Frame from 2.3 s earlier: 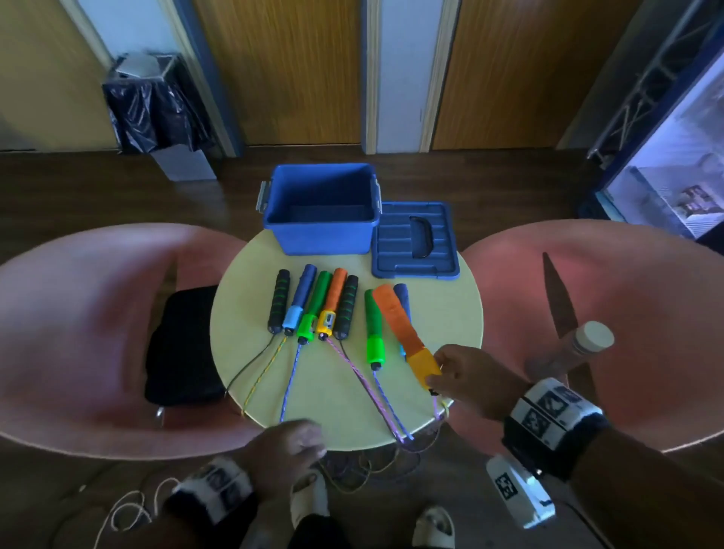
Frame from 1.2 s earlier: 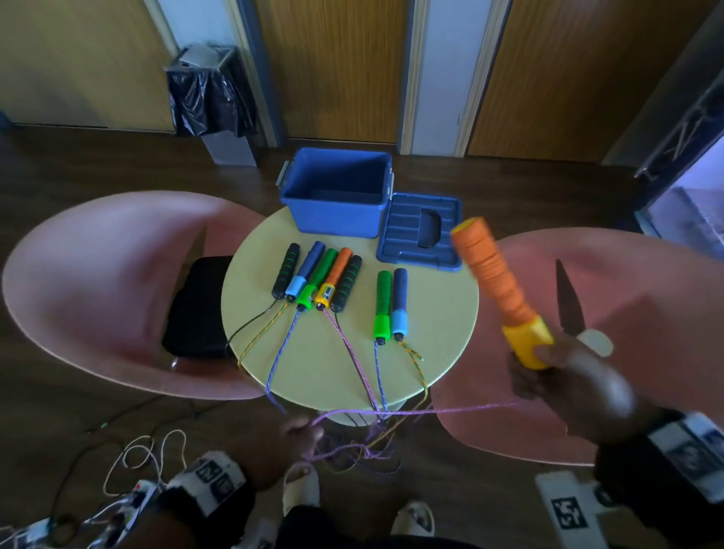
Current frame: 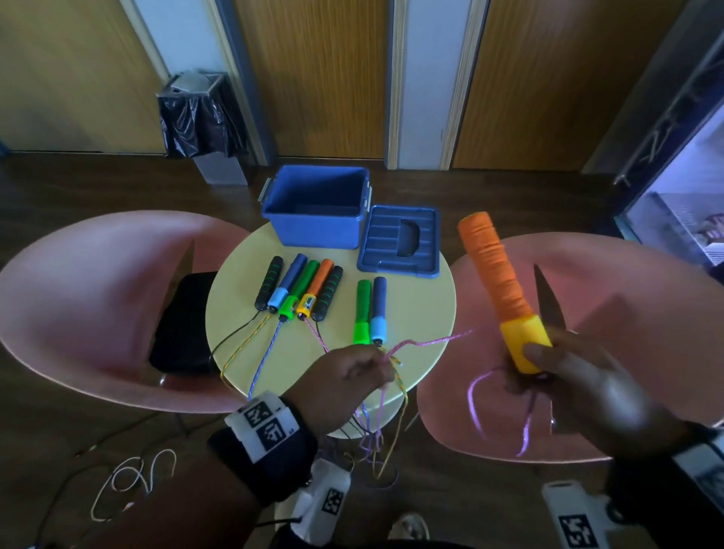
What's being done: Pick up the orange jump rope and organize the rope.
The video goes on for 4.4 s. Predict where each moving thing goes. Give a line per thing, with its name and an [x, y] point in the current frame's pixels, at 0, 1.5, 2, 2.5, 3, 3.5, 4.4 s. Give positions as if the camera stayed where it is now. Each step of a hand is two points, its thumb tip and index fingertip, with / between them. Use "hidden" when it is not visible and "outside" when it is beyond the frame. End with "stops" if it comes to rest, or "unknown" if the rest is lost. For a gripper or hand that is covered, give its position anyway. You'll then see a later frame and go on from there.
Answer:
orange jump rope with pink cord: [506, 297] [465, 291] [450, 303] [536, 179] [405, 307] [457, 222] [415, 342]
left hand: [392, 369]/[389, 381] [402, 370]/[404, 397] [370, 306]/[384, 345] [420, 437]/[428, 412] [395, 333]/[407, 355] [403, 399]/[413, 397] [386, 354]/[387, 353]
right hand: [526, 356]/[511, 366] [485, 358]/[451, 345] [490, 364]/[448, 360] [601, 303]/[492, 284] [413, 362]/[404, 359] [454, 277]/[410, 276] [415, 395]/[405, 390]

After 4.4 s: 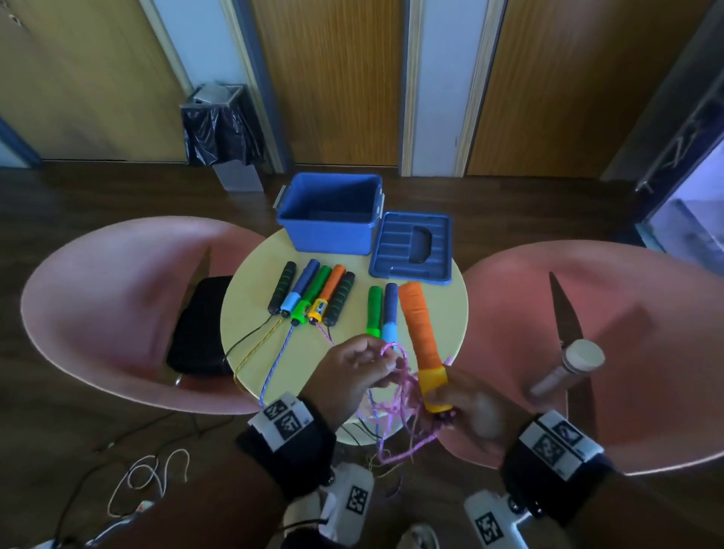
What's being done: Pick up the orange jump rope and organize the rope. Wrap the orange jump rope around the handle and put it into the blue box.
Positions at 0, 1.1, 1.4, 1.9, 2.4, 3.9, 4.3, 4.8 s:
orange jump rope with pink cord: [424, 349] [409, 395] [384, 409] [370, 388] [310, 344] [304, 299] [327, 297] [490, 147]
left hand: [395, 360]/[396, 359] [363, 368]/[369, 358] [353, 377]/[363, 362] [341, 370]/[343, 368] [293, 307]/[292, 316] [288, 258]/[295, 273] [323, 261]/[313, 246] [352, 389]/[336, 414]
right hand: [424, 402]/[413, 397] [413, 426]/[425, 439] [391, 425]/[400, 434] [375, 410]/[386, 413] [368, 396]/[376, 396] [317, 297]/[303, 291] [313, 327]/[321, 314] [441, 168]/[449, 145]

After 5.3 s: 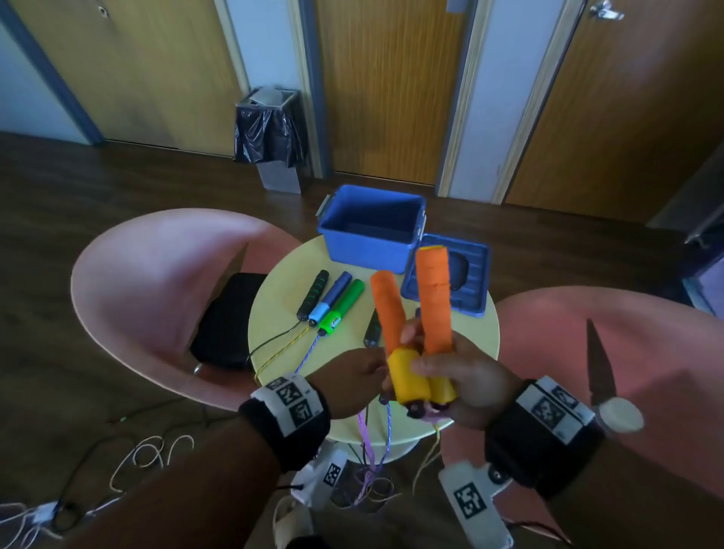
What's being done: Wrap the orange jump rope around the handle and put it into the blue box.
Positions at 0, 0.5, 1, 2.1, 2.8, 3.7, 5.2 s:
orange jump rope with pink cord: [416, 334] [512, 289] [452, 337] [476, 333] [577, 284] [473, 332] [439, 304]
left hand: [402, 375]/[402, 382] [395, 411]/[381, 436] [400, 362]/[388, 379] [413, 412]/[408, 426] [347, 416]/[328, 432] [355, 317]/[365, 350] [402, 396]/[422, 400]
right hand: [404, 373]/[398, 339] [498, 285]/[506, 271] [425, 383]/[431, 336] [454, 330]/[461, 321] [553, 291]/[562, 264] [469, 376]/[460, 335] [404, 328]/[414, 309]

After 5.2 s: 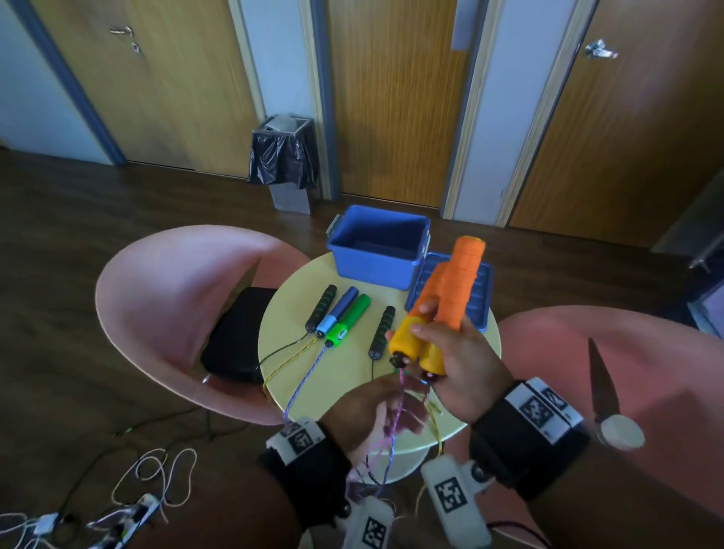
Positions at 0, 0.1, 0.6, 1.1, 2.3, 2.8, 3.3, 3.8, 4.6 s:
orange jump rope with pink cord: [439, 311] [456, 315] [518, 377] [479, 391] [462, 376] [435, 351] [399, 339] [307, 354] [233, 295]
green-handled jump rope: [403, 369] [403, 369] [407, 368] [395, 325] stops
blue-handled jump rope: [423, 350] [423, 350] [423, 350] [423, 350] [406, 331] [396, 329] [384, 327] [370, 325] [370, 325]
left hand: [405, 397]/[423, 402] [410, 422]/[422, 430] [399, 414]/[399, 397] [387, 366]/[398, 354] [401, 385]/[401, 379] [426, 355]/[434, 371] [408, 384]/[399, 316] [279, 347]/[313, 331] [190, 257]/[199, 292]
right hand: [406, 331]/[416, 314] [428, 328]/[437, 313] [486, 390]/[491, 377] [447, 406]/[454, 396] [434, 393]/[439, 384] [422, 345]/[417, 356] [405, 317]/[383, 340] [328, 367]/[323, 345] [212, 329]/[229, 302]

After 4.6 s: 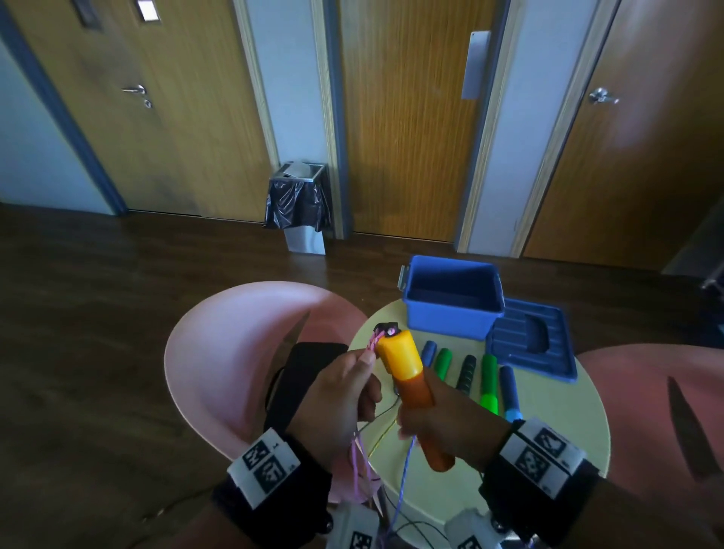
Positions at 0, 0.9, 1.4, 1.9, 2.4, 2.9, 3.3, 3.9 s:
orange jump rope with pink cord: [414, 388] [450, 336] [446, 391] [383, 479] [389, 468] [441, 348] [364, 515] [372, 384]
left hand: [369, 350]/[378, 389] [373, 381]/[368, 414] [383, 422]/[356, 436] [335, 351]/[314, 365] [353, 363]/[341, 422] [361, 449]/[325, 452] [342, 369]/[316, 378] [373, 416]/[357, 438]
right hand: [397, 430]/[393, 392] [442, 378]/[419, 360] [468, 403]/[464, 390] [408, 480]/[394, 447] [433, 484]/[414, 449] [467, 367]/[465, 347] [390, 470]/[386, 448] [389, 416]/[393, 384]

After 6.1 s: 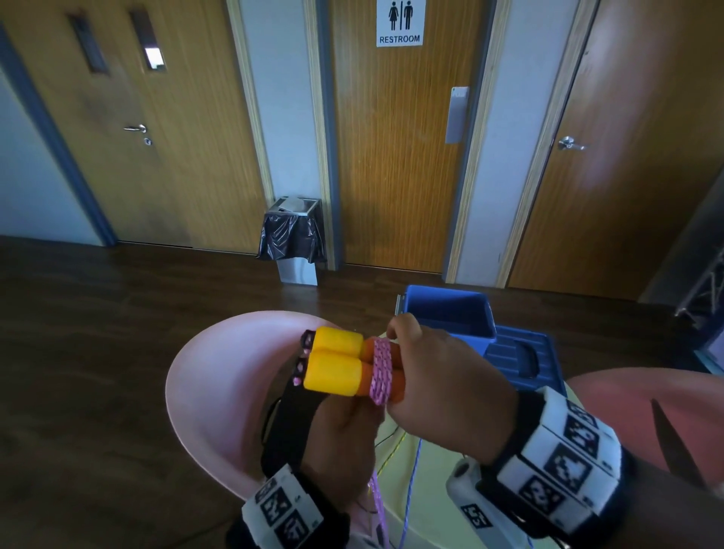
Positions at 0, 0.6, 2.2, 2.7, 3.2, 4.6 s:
orange jump rope with pink cord: [368, 367] [374, 339] [366, 437] [347, 446] [361, 364] [400, 457]
left hand: [380, 388]/[388, 417] [380, 399]/[402, 404] unknown
right hand: [370, 391]/[383, 339] [390, 380]/[406, 350] [412, 460]/[383, 409] [388, 469]/[365, 418] [386, 401]/[382, 351] [442, 450]/[415, 421]

